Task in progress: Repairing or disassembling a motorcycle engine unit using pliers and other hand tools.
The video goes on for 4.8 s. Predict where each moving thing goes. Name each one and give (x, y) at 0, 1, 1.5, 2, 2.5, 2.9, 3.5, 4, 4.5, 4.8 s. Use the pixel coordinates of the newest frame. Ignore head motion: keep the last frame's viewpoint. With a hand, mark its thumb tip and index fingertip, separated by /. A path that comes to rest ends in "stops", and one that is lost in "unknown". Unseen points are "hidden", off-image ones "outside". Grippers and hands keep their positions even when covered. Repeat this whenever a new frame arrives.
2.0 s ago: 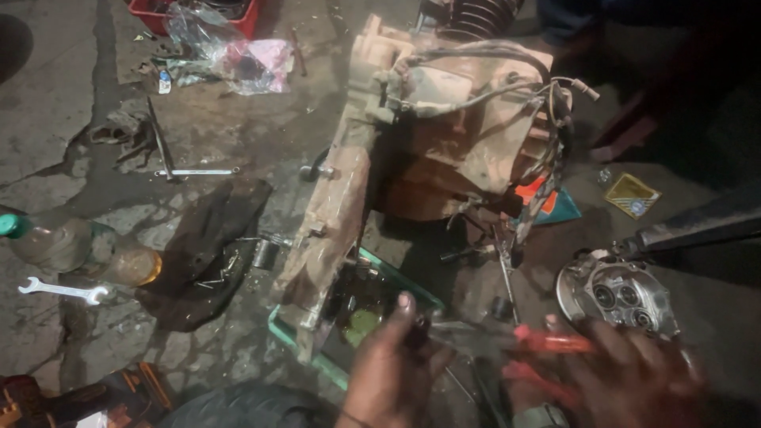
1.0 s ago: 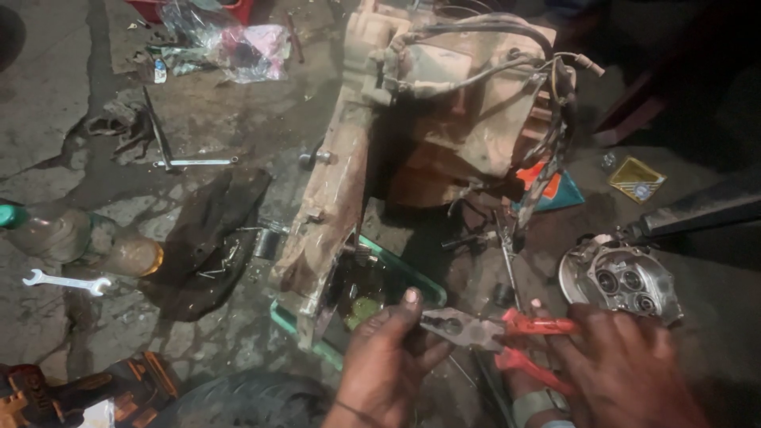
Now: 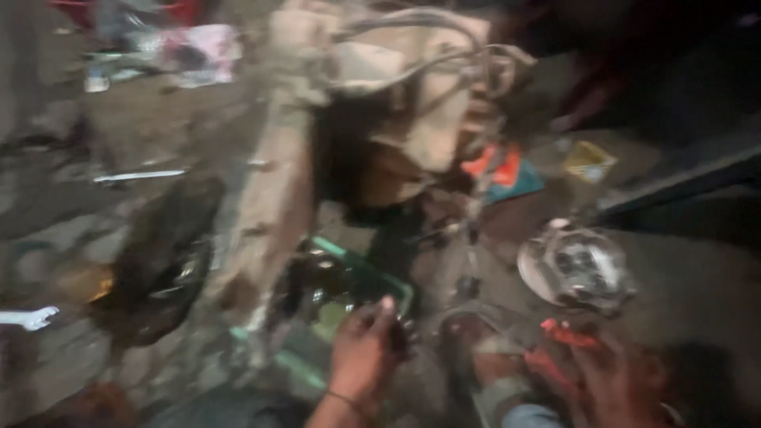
small dark metal part: (397, 331) (275, 349) (197, 361) hidden hidden hidden hidden hidden hidden hidden
red-handled scraper knife: hidden hidden hidden outside (355, 399) (347, 338) (283, 378) (289, 363) (294, 368) (302, 342)
dusty scooter engine unit: (363, 125) (363, 125) (363, 125) (363, 125) (356, 161) (359, 128) (369, 96) (366, 124) (367, 134) (364, 128)
left hand: (389, 302)/(397, 320) (363, 387)/(359, 370) (192, 360)/(208, 361) outside (213, 370)/(180, 342) (217, 306)/(231, 289) (224, 274)/(252, 262) (225, 282)/(262, 274) (224, 285)/(263, 281) (226, 297)/(260, 293)
right hand: (570, 381)/(571, 335) (526, 363)/(513, 335) (466, 351)/(470, 348) unknown

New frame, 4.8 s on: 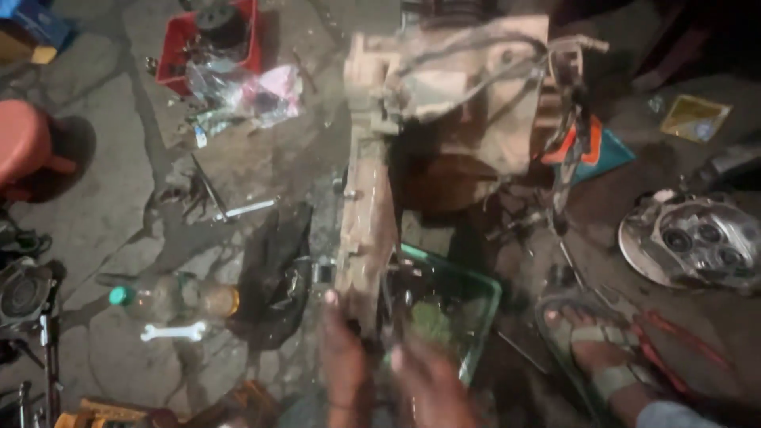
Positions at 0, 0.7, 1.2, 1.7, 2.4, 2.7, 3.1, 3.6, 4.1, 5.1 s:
red-handled scraper knife: (396, 339) (404, 308) (403, 322) (406, 354) (388, 330) (386, 321) (392, 302) (396, 279) (396, 267) (405, 262)
dusty scooter engine unit: (419, 137) (420, 117) (416, 132) (422, 124) (413, 123) (413, 128) (414, 122) (411, 132) (413, 127) (425, 150)
left hand: (329, 304)/(354, 299) (345, 299)/(350, 291) (335, 309)/(349, 302) (346, 297)/(351, 284) (322, 286)/(357, 277) (331, 281)/(367, 282) (333, 278)/(356, 267) (331, 278)/(355, 271) (330, 282)/(348, 279) (345, 291)/(355, 287)
right hand: (395, 335)/(386, 319) (392, 387)/(399, 359) (382, 335)/(372, 323) (392, 350)/(390, 335) (390, 352)/(389, 316) (399, 319)/(396, 279) (397, 319)/(398, 289) (397, 301)/(392, 275) (394, 290)/(393, 254) (407, 251)/(401, 229)

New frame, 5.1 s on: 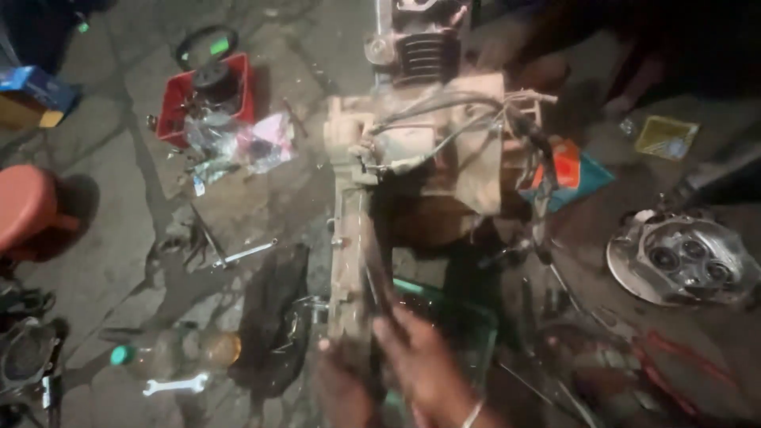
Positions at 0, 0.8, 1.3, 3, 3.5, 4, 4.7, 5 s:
red-handled scraper knife: (385, 303) (394, 308) (396, 267) (411, 286) hidden hidden (561, 323) (476, 356)
dusty scooter engine unit: (402, 188) (399, 180) (386, 173) hidden hidden (450, 129) (483, 141) (400, 155)
left hand: (331, 337)/(343, 330) (322, 335)/(335, 329) (314, 327)/(334, 328) unknown
right hand: (380, 297)/(376, 273) (378, 290)/(375, 269) (388, 270)/(386, 254) (417, 303)/(420, 285) (607, 354)/(596, 324) (705, 345)/(709, 317) (572, 361)/(559, 317) (486, 370)/(484, 347)

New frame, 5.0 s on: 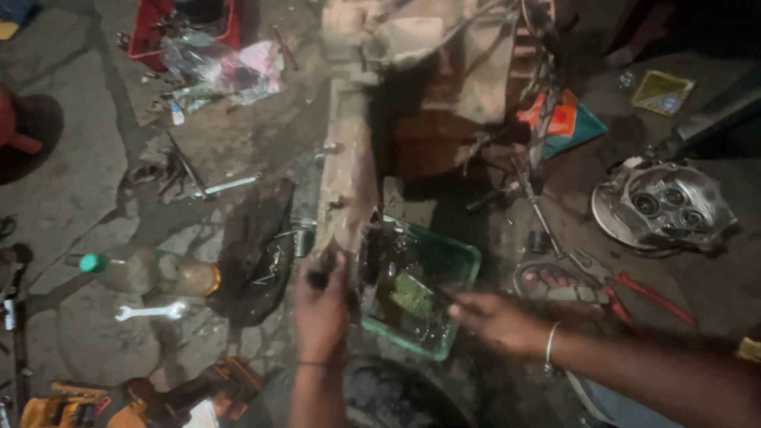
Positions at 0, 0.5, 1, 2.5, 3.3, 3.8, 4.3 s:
red-handled scraper knife: (446, 300) (412, 328) (418, 259) (406, 222) (394, 265) (431, 196) (392, 270)
left hand: (344, 259)/(343, 253) (329, 256)/(337, 240) (317, 261)/(331, 251) (318, 256)/(337, 244) (315, 266)/(336, 253) (319, 274)/(334, 269) (312, 261)/(336, 259)
right hand: (454, 311)/(454, 294) (415, 335)/(422, 322) (474, 275)/(425, 252) (404, 244)/(403, 213) (393, 281)/(389, 276) (419, 215)/(425, 209) (393, 284)/(392, 281)

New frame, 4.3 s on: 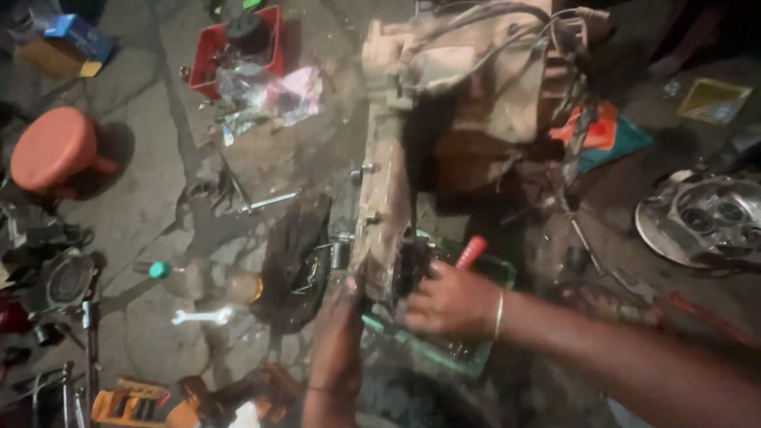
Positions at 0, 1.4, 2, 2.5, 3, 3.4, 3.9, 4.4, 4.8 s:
red-handled scraper knife: (426, 291) (422, 361) (412, 328) (420, 305) (416, 308) (419, 315) (415, 317) (413, 330) (409, 331)
dusty scooter engine unit: (438, 119) (426, 132) (436, 123) (428, 128) (416, 133) (425, 135) (423, 139) (428, 134) (422, 127)
left hand: (350, 281)/(372, 279) (383, 278)/(374, 275) (378, 269)/(368, 269) (388, 267)/(378, 257) (373, 293)/(365, 270) (373, 266)/(372, 265) (370, 267)/(376, 269) (374, 262)/(368, 258) (370, 262)/(368, 262)
right hand: (427, 305)/(425, 302) (415, 351)/(426, 350) (430, 343)/(422, 330) (426, 319)/(427, 317) (427, 330)/(422, 324) (420, 327)/(411, 310) (416, 332)/(411, 322) (416, 326)/(410, 312) (419, 354)/(412, 332)

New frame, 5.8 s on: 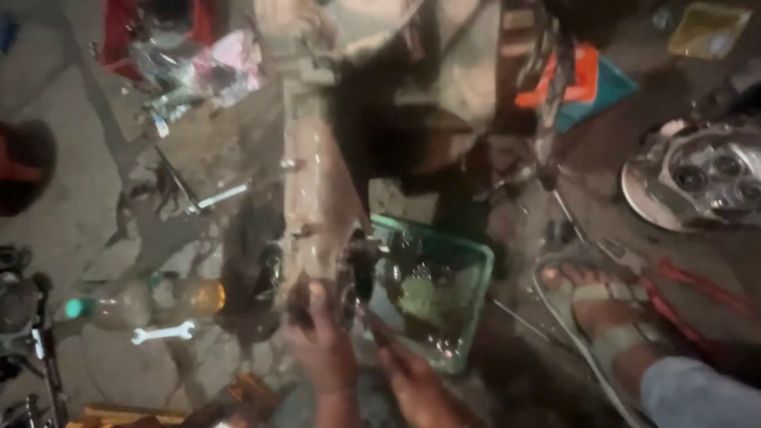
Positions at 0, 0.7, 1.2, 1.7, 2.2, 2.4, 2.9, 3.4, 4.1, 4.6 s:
red-handled scraper knife: (376, 326) (381, 342) (383, 345) (393, 339) (406, 320) (414, 285) (401, 307) (403, 279) (430, 303) (404, 371)
dusty scooter engine unit: (369, 101) (367, 103) (355, 117) (366, 126) (368, 122) (367, 112) (371, 99) (349, 97) (373, 103) (380, 103)
left hand: (320, 280)/(333, 285) (324, 302)/(317, 293) (318, 303)/(314, 293) (322, 301)/(308, 295) (319, 312)/(314, 293) (319, 306)/(314, 288) (319, 292)/(321, 278) (306, 294)/(306, 277) (320, 298)/(322, 281) (324, 293)/(321, 275)
right hand: (385, 352)/(379, 325) (380, 359)/(392, 317) (379, 362)/(397, 328) (391, 362)/(403, 321) (406, 349)/(408, 308) (415, 316)/(416, 277) (394, 329)/(407, 303) (395, 296)/(394, 281) (425, 338)/(420, 314) (408, 392)/(413, 375)

